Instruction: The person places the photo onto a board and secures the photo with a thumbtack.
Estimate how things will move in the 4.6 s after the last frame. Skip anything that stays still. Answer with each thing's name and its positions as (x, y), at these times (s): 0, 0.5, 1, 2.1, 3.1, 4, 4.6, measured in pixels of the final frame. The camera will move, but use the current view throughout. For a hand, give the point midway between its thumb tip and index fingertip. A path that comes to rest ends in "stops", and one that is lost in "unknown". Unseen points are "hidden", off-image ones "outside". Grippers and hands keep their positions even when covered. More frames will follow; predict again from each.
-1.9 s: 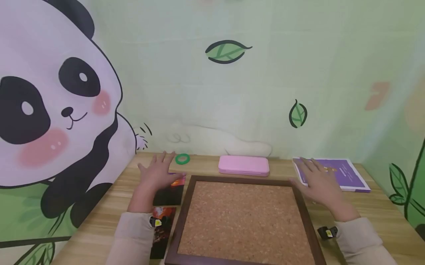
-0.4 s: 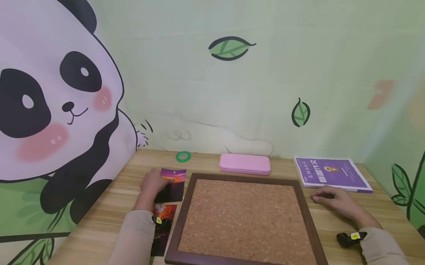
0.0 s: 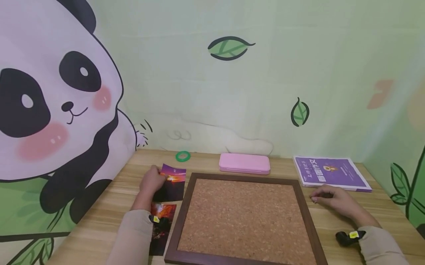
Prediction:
purple sunset photo: (171, 183) (173, 166) (201, 180) (208, 199) stops
small metal thumbtack: (311, 197) (313, 195) (316, 189) (298, 176) (211, 177) (211, 183) (210, 183)
left hand: (165, 170) (164, 149) (194, 162) (201, 181) stops
right hand: (302, 192) (303, 190) (306, 185) (288, 173) (208, 174) (207, 180) (206, 180)

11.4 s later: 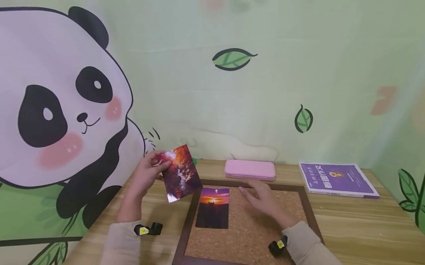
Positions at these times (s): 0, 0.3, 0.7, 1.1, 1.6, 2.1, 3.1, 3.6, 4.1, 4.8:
red autumn forest photo: (179, 173) (203, 176) (234, 183) (251, 198) (252, 205) (253, 209) stops
left hand: (171, 156) (192, 158) (222, 165) (238, 176) (239, 183) stops
right hand: (234, 181) (261, 182) (284, 182) (312, 188) (310, 197) (309, 199) (306, 199) (307, 199) (311, 200) (312, 194)

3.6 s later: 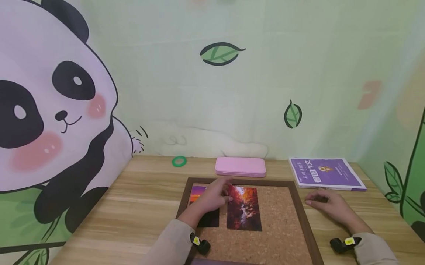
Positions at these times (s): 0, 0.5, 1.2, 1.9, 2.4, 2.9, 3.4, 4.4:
small metal thumbtack: (306, 201) (310, 201) (311, 195) (268, 182) (244, 190) stops
left hand: (230, 183) (229, 183) (230, 184) (233, 191) stops
right hand: (297, 194) (301, 196) (302, 189) (260, 178) (238, 186) stops

